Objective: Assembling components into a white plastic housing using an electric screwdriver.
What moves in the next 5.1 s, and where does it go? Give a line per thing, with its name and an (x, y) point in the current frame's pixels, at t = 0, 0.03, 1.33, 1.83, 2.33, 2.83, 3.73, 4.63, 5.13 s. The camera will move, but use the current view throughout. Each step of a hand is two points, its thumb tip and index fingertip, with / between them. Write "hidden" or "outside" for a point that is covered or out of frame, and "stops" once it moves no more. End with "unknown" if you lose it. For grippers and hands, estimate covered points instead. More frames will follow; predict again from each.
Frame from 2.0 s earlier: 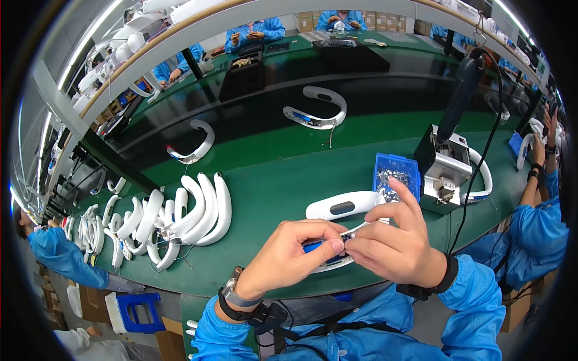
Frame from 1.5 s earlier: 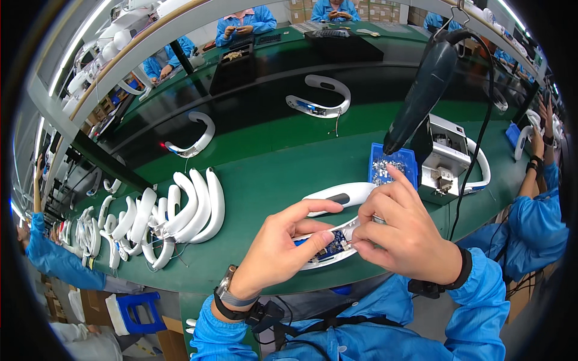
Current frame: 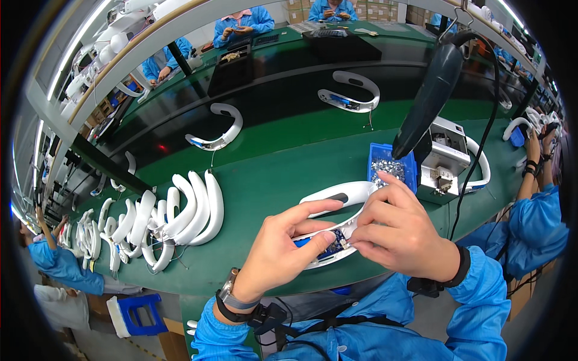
white U-shaped plastic housing: (352, 221) (352, 221) (445, 94) stops
white U-shaped plastic housing: (228, 135) (228, 135) (246, 128) (250, 119) (304, 159) (322, 166) (356, 187) (363, 193) (368, 188)
dark electric screwdriver: (431, 97) (431, 97) (431, 97) (431, 97) (431, 97) (431, 97) (431, 97) (431, 97) (465, 138)
left hand: (331, 237)/(334, 207) (331, 237)/(335, 206) (274, 118)/(276, 110) (242, 115)/(243, 116) (262, 172)/(277, 158) (288, 196)/(295, 184) (332, 211)/(336, 194) (356, 225)/(363, 190) (357, 219)/(365, 187)
right hand: (361, 244)/(362, 237) (360, 244)/(362, 238) (356, 238)/(351, 235) (373, 183)/(373, 179) (371, 180)/(372, 179) (377, 177)/(378, 176) (368, 219)/(373, 204) (446, 131)/(451, 96) (466, 126)/(461, 108)

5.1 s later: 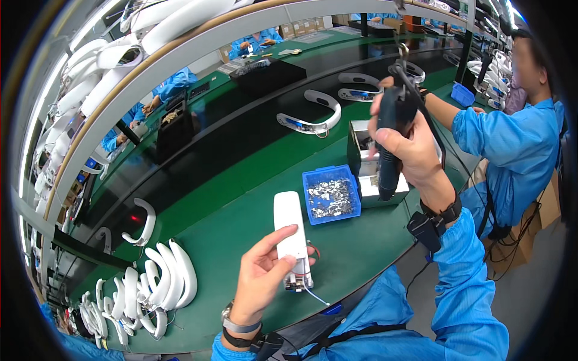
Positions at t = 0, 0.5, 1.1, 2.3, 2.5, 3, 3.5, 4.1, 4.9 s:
white U-shaped plastic housing: (290, 230) (288, 229) (292, 222) (291, 223) (292, 222) (289, 220) (285, 218) (286, 212) (295, 217)
dark electric screwdriver: (393, 135) (419, 154) (409, 145) (387, 172) (380, 172) (377, 172) (345, 219) (347, 207) (416, 157)
left hand: (294, 259)/(295, 226) (290, 253)/(284, 222) (300, 247)/(306, 229) (315, 253)/(316, 246) (309, 253)/(315, 240) (301, 251)/(304, 227) (299, 248)/(301, 226) (304, 244)/(307, 226) (300, 243)/(307, 229)
right hand: (374, 133)/(369, 111) (397, 152)/(403, 134) (388, 144)/(390, 124) (497, 169)/(284, 163) (493, 179)/(293, 159) (462, 191)/(307, 158) (410, 301)/(246, 222) (311, 243)/(259, 206) (443, 163)/(400, 139)

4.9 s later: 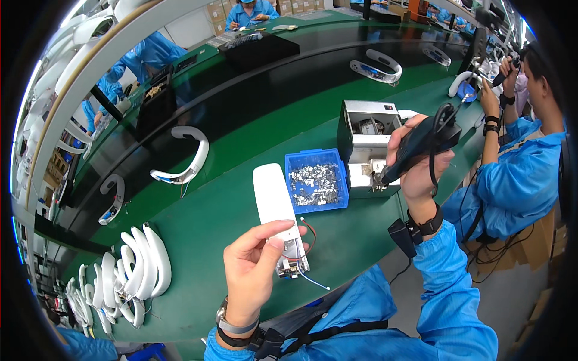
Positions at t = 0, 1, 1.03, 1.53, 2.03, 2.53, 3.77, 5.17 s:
white U-shaped plastic housing: (275, 206) (286, 203) (283, 203) (279, 203) (279, 203) (276, 201) (280, 220) (257, 213)
dark electric screwdriver: (420, 144) (449, 147) (445, 145) (430, 149) (419, 143) (422, 138) (432, 139) hidden
left hand: (281, 237)/(290, 220) (287, 234)/(303, 215) (289, 236)/(304, 217) (301, 256)/(296, 212) (299, 258)/(293, 212) (292, 264)/(291, 208) (296, 258)/(301, 251) (283, 241)/(288, 242)
right hand: (456, 157)/(405, 122) (546, 179)/(440, 101) (551, 184)/(441, 102) (549, 207)/(378, 122) (531, 207)/(324, 107) (512, 262)/(241, 161) unknown

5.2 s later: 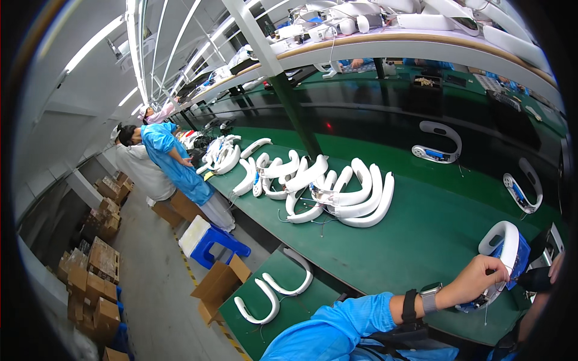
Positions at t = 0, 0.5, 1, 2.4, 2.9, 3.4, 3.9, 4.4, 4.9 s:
white U-shaped plastic housing: (508, 248) (509, 249) (512, 251) (507, 265) (498, 262) (497, 262) (511, 270) (493, 275) (480, 276)
white U-shaped plastic housing: (449, 155) (449, 155) (449, 155) (449, 155) (511, 161) (534, 186) stops
left hand: (504, 276)/(503, 280) (504, 277)/(503, 281) (509, 274)/(506, 279) (500, 155)/(496, 149) (508, 179)/(504, 161) (465, 270)/(468, 267) (476, 313)/(486, 298) (468, 281)/(487, 261) (468, 284)/(476, 275)

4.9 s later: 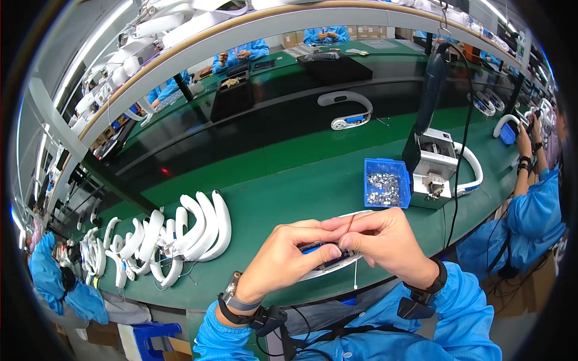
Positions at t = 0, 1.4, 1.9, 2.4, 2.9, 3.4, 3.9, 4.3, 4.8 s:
left hand: (339, 252)/(344, 237) (329, 255)/(334, 227) (333, 271)/(343, 233) (333, 261)/(333, 240) (332, 265)/(335, 259) (336, 270)/(332, 263) (333, 257)/(331, 228) (334, 259)/(334, 234) (334, 258)/(342, 237)
right hand: (343, 237)/(337, 237) (352, 251)/(353, 245) (356, 261)/(361, 255) (360, 280)/(353, 275) (352, 272)/(355, 266) (350, 266)/(352, 259) (361, 254)/(364, 247) (360, 259)/(360, 253) (356, 267)/(357, 258)

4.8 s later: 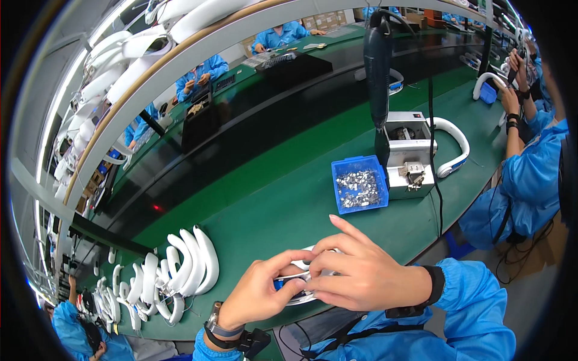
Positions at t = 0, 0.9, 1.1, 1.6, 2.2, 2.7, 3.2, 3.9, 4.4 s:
white U-shaped plastic housing: (305, 271) (247, 167) stops
white U-shaped plastic housing: (182, 268) (182, 268) (182, 268) (182, 268) (167, 260) (229, 263) (262, 253) (274, 251) (277, 228)
left hand: (302, 283)/(309, 259) (250, 194)/(254, 180) (276, 250)/(278, 235) (204, 284)/(199, 271) (163, 281)/(161, 273) (218, 268)/(224, 253) (256, 259)/(276, 272) (272, 254)/(290, 265) (280, 244)/(301, 235)
right hand: (325, 290)/(322, 283) (348, 262)/(343, 263) (363, 224)/(360, 225) (355, 195)/(356, 191) (348, 183)/(349, 181) (259, 231)/(259, 232) (261, 221)/(264, 217) (267, 223)/(271, 217) (295, 248)/(296, 240)

